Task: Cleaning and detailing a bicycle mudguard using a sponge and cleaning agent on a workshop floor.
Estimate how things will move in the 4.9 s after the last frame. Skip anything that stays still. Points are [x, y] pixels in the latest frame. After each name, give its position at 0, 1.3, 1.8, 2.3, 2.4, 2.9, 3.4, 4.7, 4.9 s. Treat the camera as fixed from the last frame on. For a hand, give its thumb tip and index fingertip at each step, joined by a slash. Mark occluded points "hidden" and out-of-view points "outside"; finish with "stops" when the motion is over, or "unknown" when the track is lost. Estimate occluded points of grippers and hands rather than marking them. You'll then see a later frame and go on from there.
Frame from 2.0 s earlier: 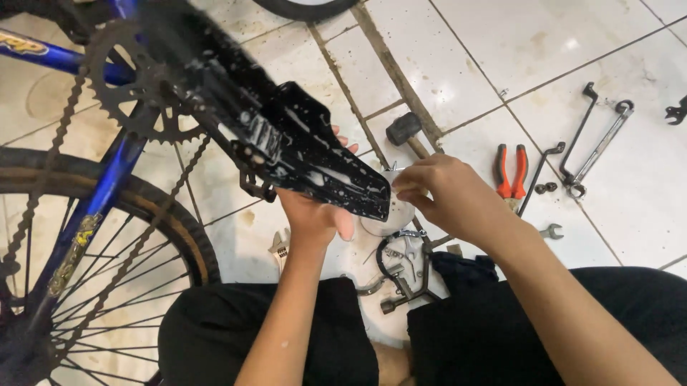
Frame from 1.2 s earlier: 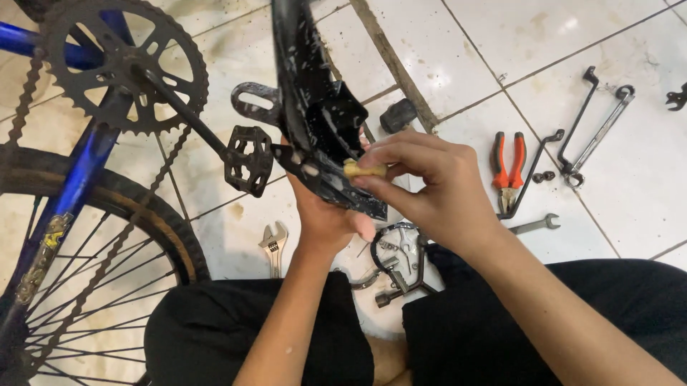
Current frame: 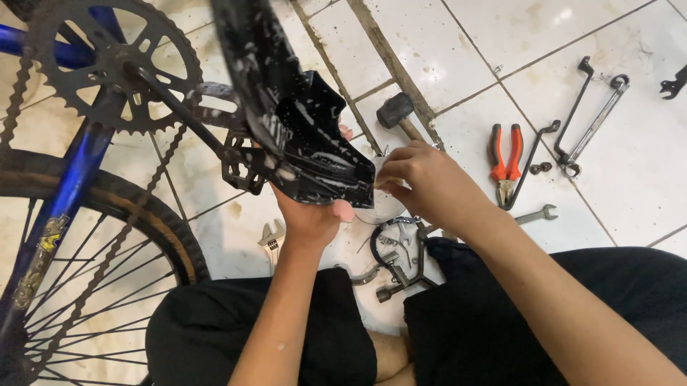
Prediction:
black plastic bicycle mudguard: [292, 118] [219, 130] [209, 130] [319, 167] [339, 193] [348, 215] [342, 223] [364, 251] [361, 250]
small yellow sponge: [378, 184] [353, 190] [348, 191] [327, 217] [331, 213] [341, 218] [336, 222] [395, 134] [356, 196]
left hand: [370, 214]/[270, 120] [291, 220]/[294, 135] [271, 232]/[283, 133] [294, 216]/[291, 163] [323, 233]/[329, 176] [315, 257]/[321, 200] [319, 279]/[324, 201] [343, 297]/[357, 201] [339, 284]/[375, 244]
right hand: [389, 187]/[384, 186] [365, 195]/[361, 192] [356, 190]/[350, 180] [342, 214]/[333, 208] [348, 225]/[340, 204] [351, 223]/[348, 210] [345, 239]/[342, 227] [405, 144]/[403, 133] [369, 210]/[364, 206]

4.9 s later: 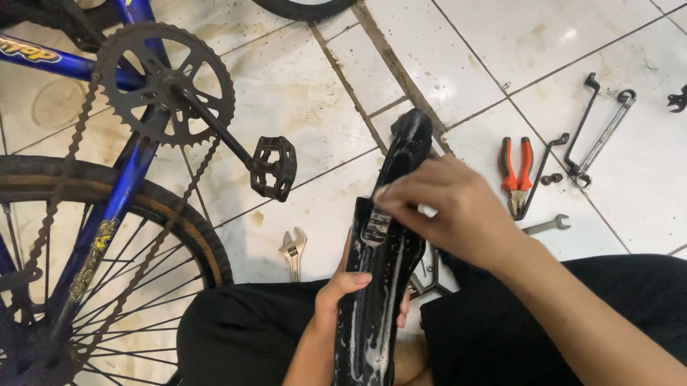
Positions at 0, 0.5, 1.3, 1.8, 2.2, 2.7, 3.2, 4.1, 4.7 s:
black plastic bicycle mudguard: [381, 247] [390, 247] [379, 250] [388, 253] [385, 250] [390, 256] [372, 231] [370, 235] [358, 236]
small yellow sponge: [379, 195] [418, 152] [374, 214] [380, 208] [375, 212] [376, 209] [359, 246] [372, 218] [362, 228]
left hand: [361, 276]/[393, 243] [363, 282]/[412, 276] [359, 272]/[402, 278] [371, 278]/[407, 257] [374, 277]/[413, 262] [389, 308]/[400, 243] [365, 274]/[351, 203] [370, 280]/[341, 196] [364, 277]/[331, 199]
right hand: [390, 208]/[386, 204] [423, 160]/[425, 162] [385, 226]/[379, 222] [390, 222]/[390, 218] [383, 227]/[377, 217] [381, 226]/[380, 205] [374, 260]/[365, 248] [377, 233]/[374, 221] [371, 244]/[367, 232]

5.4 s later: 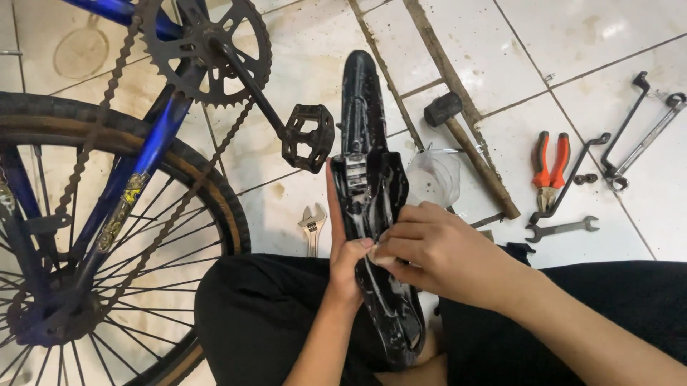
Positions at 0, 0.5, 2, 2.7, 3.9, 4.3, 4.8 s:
black plastic bicycle mudguard: [369, 204] [306, 195] [241, 202] [273, 194] [332, 211] [352, 205] [363, 216]
small yellow sponge: [375, 255] [389, 253] [360, 248] [346, 261] [347, 294] [364, 283] [388, 269]
left hand: [368, 251]/[335, 167] [356, 237]/[344, 195] [296, 228]/[297, 184] [324, 235]/[327, 195] [330, 238]/[346, 213] [334, 233]/[354, 199] [342, 233]/[365, 209]
right hand: [390, 267]/[383, 259] [413, 267]/[399, 259] [380, 262]/[371, 255] [373, 278]/[357, 263] [356, 293]/[356, 290] [382, 278]/[377, 271] [391, 266]/[399, 259]

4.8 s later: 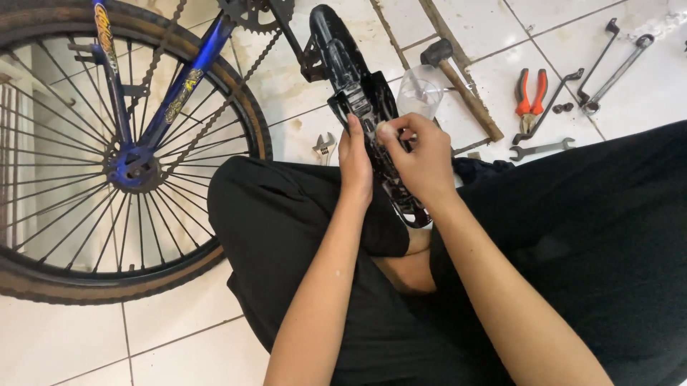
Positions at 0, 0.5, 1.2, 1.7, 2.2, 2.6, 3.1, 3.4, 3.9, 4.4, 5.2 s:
black plastic bicycle mudguard: [365, 110] [374, 115] [405, 92] [381, 128] [374, 118] [381, 113] [363, 119] [366, 117] [379, 123] [374, 123] [358, 125]
small yellow sponge: [381, 129] [408, 123] [423, 94] [378, 170] [378, 181] [411, 141] [413, 153] stops
dark navy cloth: [481, 169] [481, 169] [481, 169] [481, 169] [481, 169] [481, 169] [451, 169] [446, 182] [451, 170] [436, 158] [388, 149]
left hand: [349, 114]/[367, 114] [383, 107]/[366, 104] [421, 108]/[410, 113] [369, 143]/[388, 157] [368, 138]/[397, 136] [386, 131]/[402, 151] [384, 153]/[388, 144] [377, 156]/[388, 135] [388, 149]/[399, 140] [343, 108]/[394, 152] [334, 111]/[373, 149]
right hand: [384, 131]/[390, 129] [414, 122]/[416, 124] [425, 106]/[432, 97] [383, 177]/[386, 171] [389, 179]/[385, 175] [419, 143]/[420, 136] [453, 182]/[458, 166] [457, 186]/[456, 182] [454, 151]/[456, 154] [439, 146]/[440, 140] [384, 174]/[372, 150]

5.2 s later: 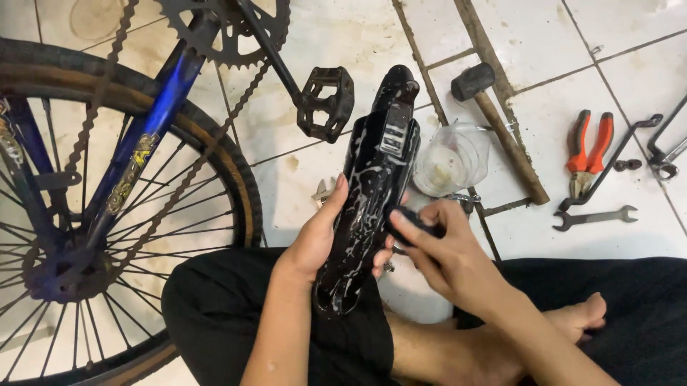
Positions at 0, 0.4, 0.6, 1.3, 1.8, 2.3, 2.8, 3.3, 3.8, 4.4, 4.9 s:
black plastic bicycle mudguard: [371, 188] [377, 188] [379, 193] [380, 197] [386, 200] [386, 203] [385, 199] [387, 199] stops
dark navy cloth: [416, 227] [424, 236] [414, 233] [431, 221] [434, 214] [435, 205] [426, 220] [428, 224] [440, 206] [445, 210] [438, 204]
left hand: [333, 163]/[392, 227] [335, 171]/[393, 227] [338, 175]/[391, 232] [346, 185]/[407, 214] [345, 188]/[414, 224] [350, 187]/[413, 219] [353, 189]/[413, 212] [370, 209]/[411, 219] [385, 228]/[414, 224] [395, 244]/[417, 226] [392, 236]/[409, 222]
right hand: [407, 245]/[391, 213] [420, 239]/[399, 205] [420, 249]/[396, 217] [435, 237]/[426, 186] [434, 234]/[436, 184] [439, 223]/[446, 166] [430, 238]/[430, 182] [431, 241]/[427, 186] [444, 223]/[447, 161] [451, 226]/[448, 168] [445, 221]/[440, 167]

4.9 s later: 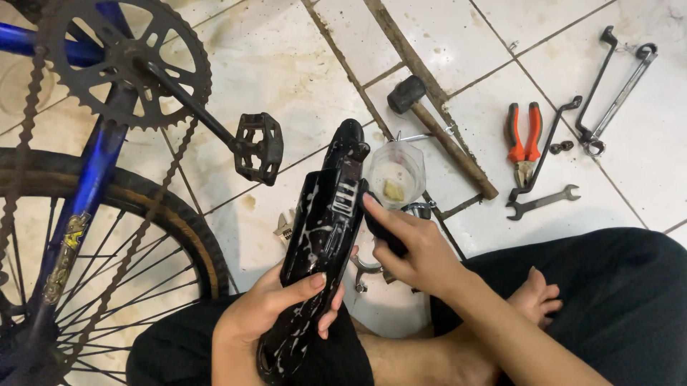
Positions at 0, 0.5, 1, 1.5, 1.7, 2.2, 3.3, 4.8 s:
dark navy cloth: [382, 227] [373, 248] [378, 249] [384, 223] [380, 248] [384, 245] [373, 241] [347, 265]
left hand: [322, 279]/[344, 257] [311, 263]/[341, 262] [286, 243]/[348, 251] [290, 245]/[356, 243] [293, 251]/[351, 247] [305, 250]/[361, 249] [344, 299]/[341, 282] [287, 215]/[343, 251]
right hand: [383, 248]/[365, 198] [378, 269]/[350, 227] [380, 269]/[351, 226] [384, 244]/[369, 190] [379, 266]/[355, 223] [382, 264]/[358, 216] [370, 265]/[352, 216] [358, 284]/[324, 260]

